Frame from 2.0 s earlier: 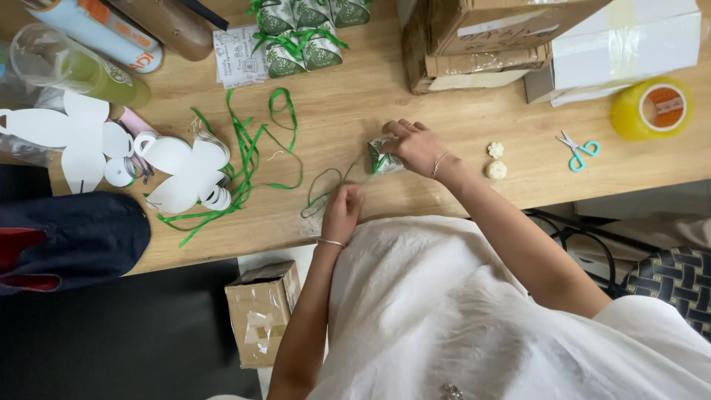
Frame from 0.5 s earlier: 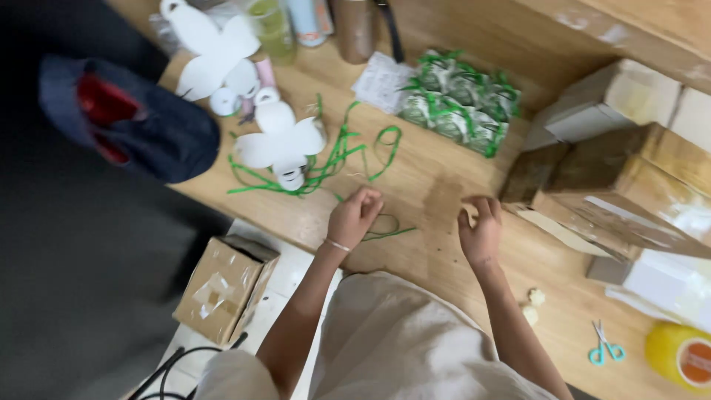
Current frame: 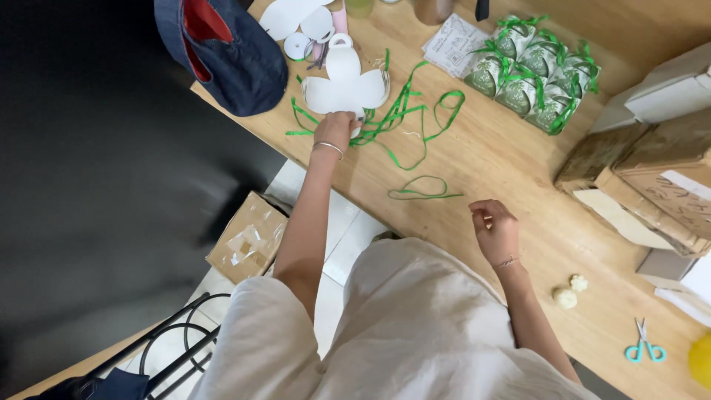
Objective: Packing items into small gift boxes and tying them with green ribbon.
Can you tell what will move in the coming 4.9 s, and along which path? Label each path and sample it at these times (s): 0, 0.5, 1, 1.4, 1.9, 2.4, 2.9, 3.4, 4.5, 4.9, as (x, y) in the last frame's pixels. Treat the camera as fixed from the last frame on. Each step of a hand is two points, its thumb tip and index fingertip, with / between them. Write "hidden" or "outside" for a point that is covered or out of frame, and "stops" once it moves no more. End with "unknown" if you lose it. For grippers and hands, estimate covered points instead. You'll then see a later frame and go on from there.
petal-fold gift box, white inside and green outside: (345, 89) (340, 71) (444, 80) (487, 172) (489, 184) (498, 185) stops
small printed plastic bag: (457, 46) (457, 46) (457, 46) (457, 46) (457, 46) (457, 46) (442, 48) (482, 9) (461, 33) (484, 12)
left hand: (359, 123)/(354, 123) (342, 89)/(340, 84) (433, 85)/(436, 60) (462, 197)/(471, 195) (446, 140)/(445, 124) (432, 55)/(451, 35) (425, 72)/(432, 65) (456, 40)/(447, 36) (439, 55)/(444, 47) (469, 20)/(458, 24)
right hand: (477, 210)/(472, 207) (468, 233)/(464, 229) (478, 247)/(474, 241) (485, 262)/(481, 257) (489, 228)/(486, 222) (442, 210)/(457, 194) (426, 217)/(444, 200) (444, 212)/(454, 193) (462, 212)/(465, 200) (486, 190)/(489, 176)

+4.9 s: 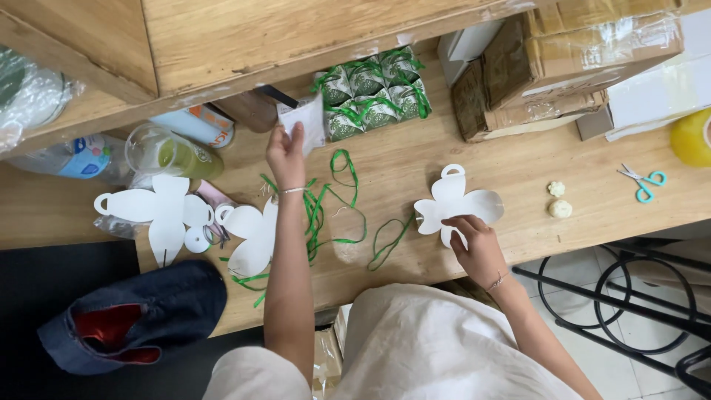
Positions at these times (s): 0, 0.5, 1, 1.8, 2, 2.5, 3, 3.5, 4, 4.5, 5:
small printed plastic bag: (303, 123) (517, 221) (603, 223) (636, 268) (626, 282) (636, 289) (653, 282) (614, 275) (589, 274) (502, 276) (484, 263)
left hand: (299, 127)/(295, 136) (481, 204)/(482, 193) (544, 217)/(528, 174) (570, 261)/(559, 239) (569, 276)/(558, 258) (576, 281)/(570, 260) (597, 248)/(578, 240) (539, 231)/(534, 233) (561, 259)/(571, 242) (477, 311)/(483, 229) (450, 278)/(460, 224)
right hand: (452, 235)/(443, 224) (480, 218)/(493, 184) (581, 206)/(582, 203) (580, 248)/(586, 213) (570, 248)/(565, 228) (591, 254)/(599, 251) (602, 244)/(602, 242) (540, 270)/(555, 241) (515, 269)/(505, 241) (473, 300)/(458, 294) (504, 259)/(498, 251)

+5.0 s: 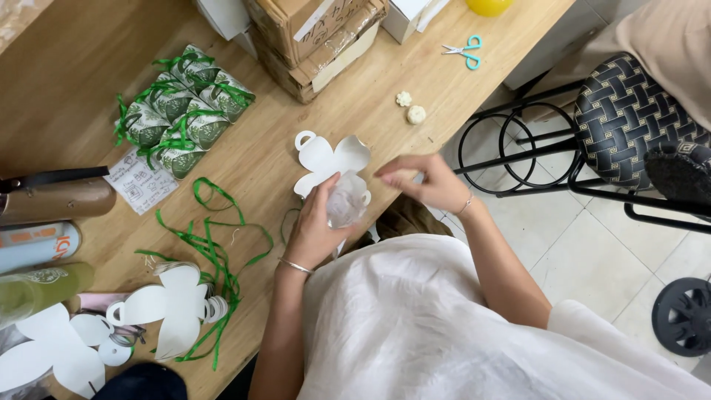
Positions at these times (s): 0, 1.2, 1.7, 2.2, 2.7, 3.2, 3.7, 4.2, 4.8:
small printed plastic bag: (347, 200) (359, 157) (355, 148) (365, 156) (366, 135) (365, 150) (334, 127) (360, 149) (354, 134)
round cream-colored candle: (416, 114) (399, 77) (360, 117) (352, 148) (353, 126) (346, 159) (326, 146) (361, 161) (355, 137)
left hand: (355, 224)/(336, 173) (374, 168)/(331, 127) (366, 171)/(327, 112) (368, 182)/(337, 121) (296, 141)/(276, 135) (352, 149)/(348, 134) (333, 138)/(315, 128) (353, 160)/(344, 145) (348, 147)/(289, 132)
right hand: (388, 181)/(381, 177) (407, 87)/(398, 64) (371, 128)/(357, 107) (362, 163)/(345, 141) (368, 146)/(352, 114) (364, 175)/(334, 142) (368, 122)/(363, 67) (375, 124)/(370, 104) (374, 97)/(376, 95)

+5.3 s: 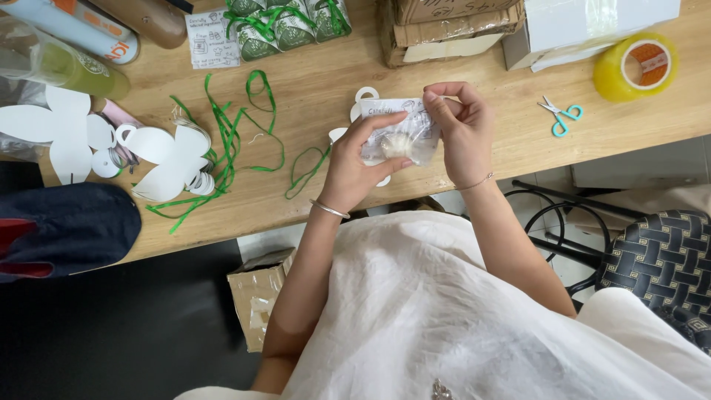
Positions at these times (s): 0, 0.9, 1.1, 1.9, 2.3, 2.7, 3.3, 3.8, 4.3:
petal-fold gift box, white inside and green outside: (369, 136) (369, 136) (369, 136) (369, 136) (315, 101) (338, 114) (341, 135) (341, 140) (363, 136)
small printed plastic bag: (398, 131) (378, 156) (365, 130) (366, 130) (367, 128) (371, 128) hidden hidden hidden
round cream-colored candle: (397, 144) (381, 158) (365, 133) hidden hidden hidden hidden hidden hidden
left hand: (411, 164)/(403, 116) (390, 165)/(363, 155) (371, 139)/(360, 139) (359, 129)/(332, 89) (369, 136)/(348, 91) (375, 136)/(351, 87) (360, 129)/(357, 111) (344, 140)/(334, 124) (366, 133)/(362, 128)
right hand: (429, 95)/(428, 94) (412, 121)/(409, 115) (400, 131)/(385, 127) (370, 126)/(376, 121) (372, 130)/(385, 114) (381, 158)/(380, 150) (376, 130)/(372, 127) (371, 132)/(367, 127) (376, 130)/(375, 124)

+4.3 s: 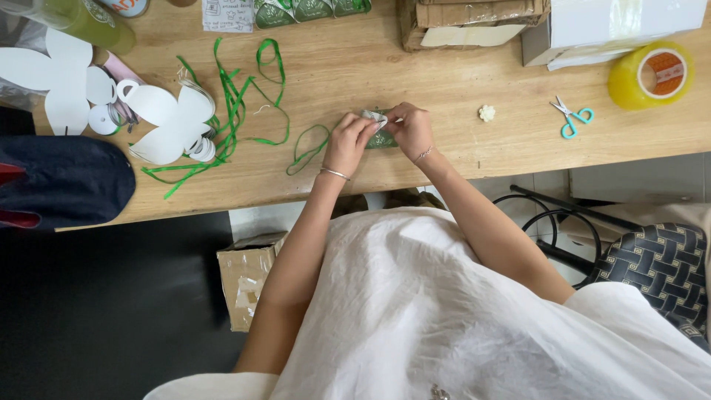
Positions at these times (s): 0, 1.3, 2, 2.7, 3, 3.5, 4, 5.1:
petal-fold gift box, white inside and green outside: (377, 129) (382, 127) (376, 134) (371, 139) (373, 138) (380, 138) (380, 138) (389, 147)
green ribbon strand: (278, 143) (278, 143) (278, 143) (278, 143) (288, 138) (317, 143) (387, 194) (359, 181)
left hand: (376, 127)/(373, 121) (382, 128)/(377, 121) (376, 161)/(362, 145) (273, 152)/(264, 148) (293, 146)/(282, 135) (310, 149)/(305, 146) (361, 205)/(361, 202) (372, 151)/(375, 151)
right hand: (386, 124)/(386, 119) (391, 131)/(389, 115) (375, 138)/(372, 122) (380, 143)/(370, 128) (384, 144)/(377, 133) (344, 151)/(344, 138) (418, 164)/(415, 146) (379, 168)/(383, 165)

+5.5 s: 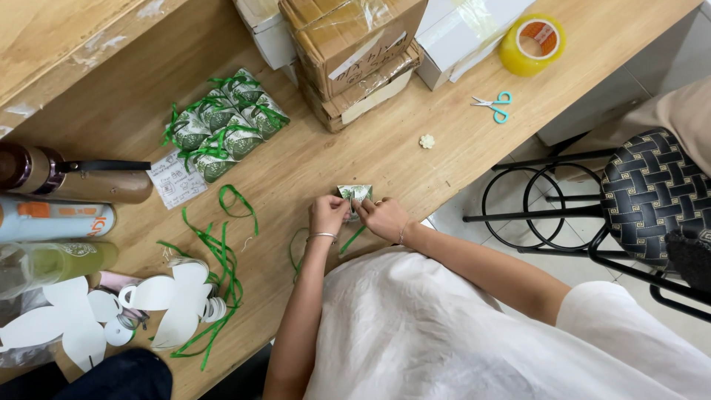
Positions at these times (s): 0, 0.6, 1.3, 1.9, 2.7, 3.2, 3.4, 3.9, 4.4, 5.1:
petal-fold gift box, white inside and green outside: (355, 200) (327, 197) stops
green ribbon strand: (353, 228) (360, 190) (362, 193) (354, 175) (358, 188) (350, 180) (351, 180) (356, 181) (349, 178) (342, 179)
left hand: (348, 202)/(347, 204) (313, 179)/(315, 181) (331, 173)/(332, 166) (343, 179)/(345, 172) (358, 186)/(348, 181) (359, 188)/(345, 183) (356, 184)/(347, 185) (350, 178)/(339, 173) (293, 182)/(281, 183) (279, 204)/(275, 204)
right hand: (368, 217)/(355, 200) (395, 193)/(397, 195) (400, 198)/(389, 197) (367, 169)/(362, 169) (365, 194)/(361, 180) (361, 190)/(355, 183) (364, 185)/(360, 181) (362, 184)/(363, 187) (406, 174)/(410, 177) (408, 150)/(415, 154)

